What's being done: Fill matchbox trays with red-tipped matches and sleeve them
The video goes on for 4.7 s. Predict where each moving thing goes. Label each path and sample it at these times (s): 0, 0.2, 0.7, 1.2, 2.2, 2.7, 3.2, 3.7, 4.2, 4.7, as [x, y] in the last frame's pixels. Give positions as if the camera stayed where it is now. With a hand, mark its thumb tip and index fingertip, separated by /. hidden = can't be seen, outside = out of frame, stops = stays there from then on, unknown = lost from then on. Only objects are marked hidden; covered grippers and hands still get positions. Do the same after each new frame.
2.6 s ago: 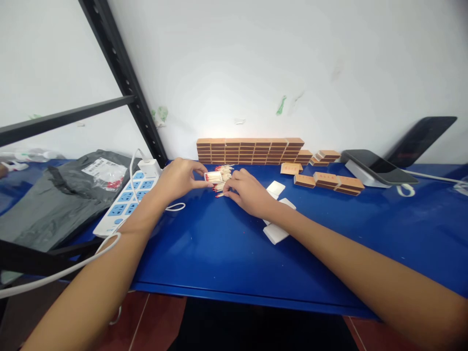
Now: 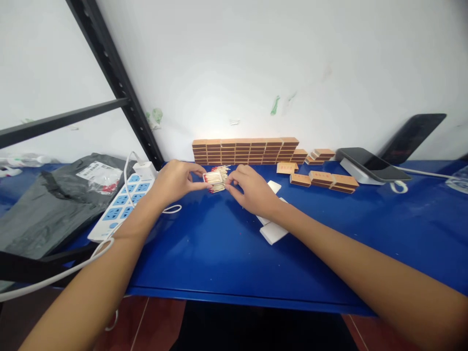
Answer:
white matchbox tray with matches: [213, 178] [209, 175] [210, 177] [211, 176] [221, 188] [221, 189] [207, 175] stops
left hand: [212, 187]/[206, 178] [208, 182]/[201, 175] [209, 185]/[203, 177] [208, 185]/[203, 176] [221, 198]/[215, 187] [221, 199]/[216, 187] [206, 183]/[200, 175] stops
right hand: [228, 185]/[227, 187] [222, 194]/[219, 193] [221, 192]/[219, 194] [221, 192]/[218, 194] [224, 184]/[226, 184] [226, 185]/[228, 187] [224, 186]/[224, 187] [221, 191]/[223, 194] [223, 193]/[225, 196] [223, 195]/[227, 198]

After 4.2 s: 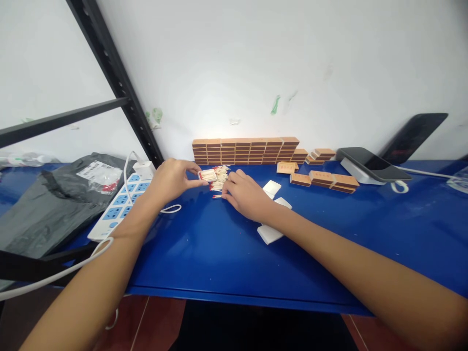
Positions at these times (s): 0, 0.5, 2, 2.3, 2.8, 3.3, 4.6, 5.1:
white matchbox tray with matches: [208, 175] [208, 176] [219, 184] [207, 175] [208, 176] [215, 183] [224, 190] [221, 184]
left hand: [207, 183]/[200, 175] [208, 184]/[200, 177] [218, 194]/[212, 181] [206, 182]/[199, 175] [206, 184]/[200, 176] [214, 193]/[207, 181] [224, 200]/[218, 189] [222, 195]/[215, 184]
right hand: [223, 193]/[225, 196] [224, 194]/[227, 198] [225, 184]/[228, 188] [222, 190]/[221, 191] [220, 192]/[223, 195] [224, 180]/[224, 182] [241, 171]/[240, 175] [275, 159]/[279, 163]

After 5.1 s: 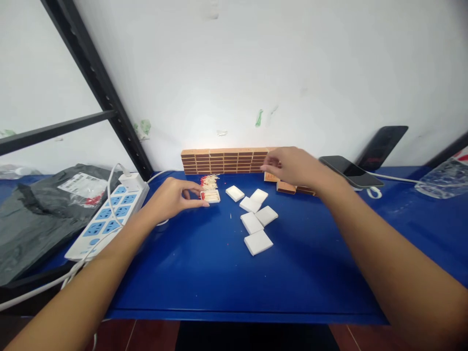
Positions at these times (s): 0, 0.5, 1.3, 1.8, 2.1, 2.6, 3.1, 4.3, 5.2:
orange matchbox sleeve: [271, 176] [272, 178] [233, 192] [232, 191] [222, 195] [224, 200] [308, 174] [308, 183] [308, 183]
white matchbox tray: [259, 197] [259, 197] [259, 197] [259, 197] [259, 197] [259, 197] [259, 197] [243, 182] [196, 183]
left hand: [211, 206]/[204, 196] [210, 206]/[205, 196] [211, 205]/[207, 194] [211, 201]/[207, 190] [215, 207]/[210, 194] [217, 214]/[212, 193] [215, 205]/[211, 198] [210, 198]/[207, 186] [195, 191]/[191, 183]
right hand: [262, 170]/[266, 173] [272, 183]/[273, 175] [231, 201]/[230, 192] [228, 201]/[229, 191] [221, 208]/[219, 194] [224, 210]/[214, 196] [306, 184]/[303, 177] [249, 192]/[245, 182] [212, 204]/[212, 205]

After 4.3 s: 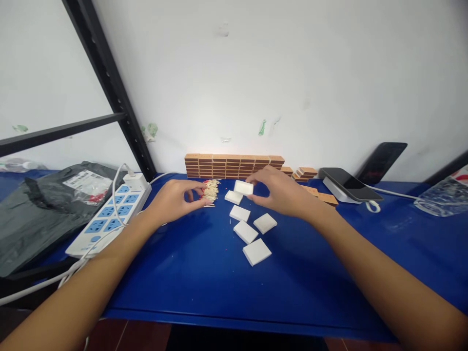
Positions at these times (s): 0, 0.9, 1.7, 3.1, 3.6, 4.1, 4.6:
white matchbox tray: [244, 187] [198, 186] [204, 196] [197, 188] [197, 189] [205, 196] [205, 196]
left hand: [211, 202]/[208, 189] [196, 193]/[192, 185] [203, 205]/[199, 195] [195, 197]/[192, 188] [194, 197]/[192, 188] [205, 205]/[201, 194] [204, 205]/[202, 192]
right hand: [250, 197]/[245, 187] [212, 208]/[212, 209] [213, 195]/[213, 197] [216, 206]/[216, 207] [215, 207]/[217, 211] [214, 192]/[214, 194] [212, 195]/[212, 198]

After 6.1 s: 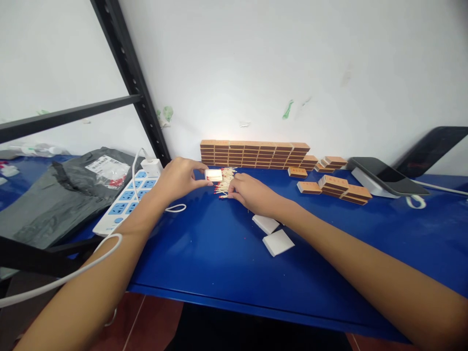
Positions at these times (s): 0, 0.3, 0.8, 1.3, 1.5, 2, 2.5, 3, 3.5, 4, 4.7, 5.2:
white matchbox tray: [214, 175] [218, 178] [225, 184] [215, 174] stops
left hand: [211, 184]/[208, 174] [216, 188]/[212, 179] [226, 195]/[222, 184] [213, 182]/[209, 174] [213, 183]/[209, 172] [213, 183]/[208, 173] stops
right hand: [231, 193]/[231, 197] [232, 181]/[232, 184] [229, 182]/[230, 184] [225, 192]/[227, 193] [225, 192]/[228, 197] [226, 192]/[224, 193] [225, 192]/[223, 193] [225, 193]/[224, 197] [226, 191]/[227, 196] [227, 192]/[227, 197] [225, 193]/[227, 198] [230, 182]/[230, 186]

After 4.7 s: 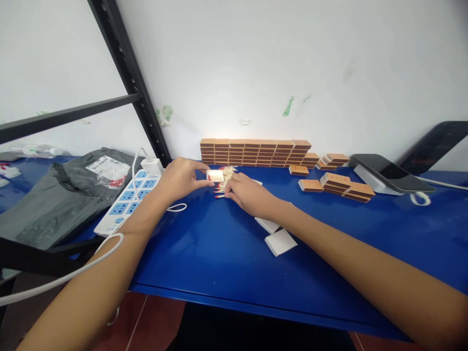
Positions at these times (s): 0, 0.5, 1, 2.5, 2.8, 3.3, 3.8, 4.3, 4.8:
white matchbox tray: [215, 175] [215, 176] [220, 179] [217, 174] [216, 174] [217, 175] [216, 174] [216, 175] [225, 182]
left hand: [212, 184]/[209, 174] [213, 185]/[209, 175] [218, 188]/[215, 178] [214, 182]/[210, 172] [214, 183]/[211, 172] [215, 183]/[211, 173] [214, 183]/[211, 173] [213, 183]/[211, 174] [224, 191]/[220, 177]
right hand: [226, 191]/[228, 196] [231, 181]/[231, 185] [232, 178]/[232, 181] [225, 192]/[227, 196] [226, 193]/[226, 197] [228, 192]/[229, 197] [221, 199]/[224, 200] [226, 192]/[228, 196] [230, 176]/[232, 179]

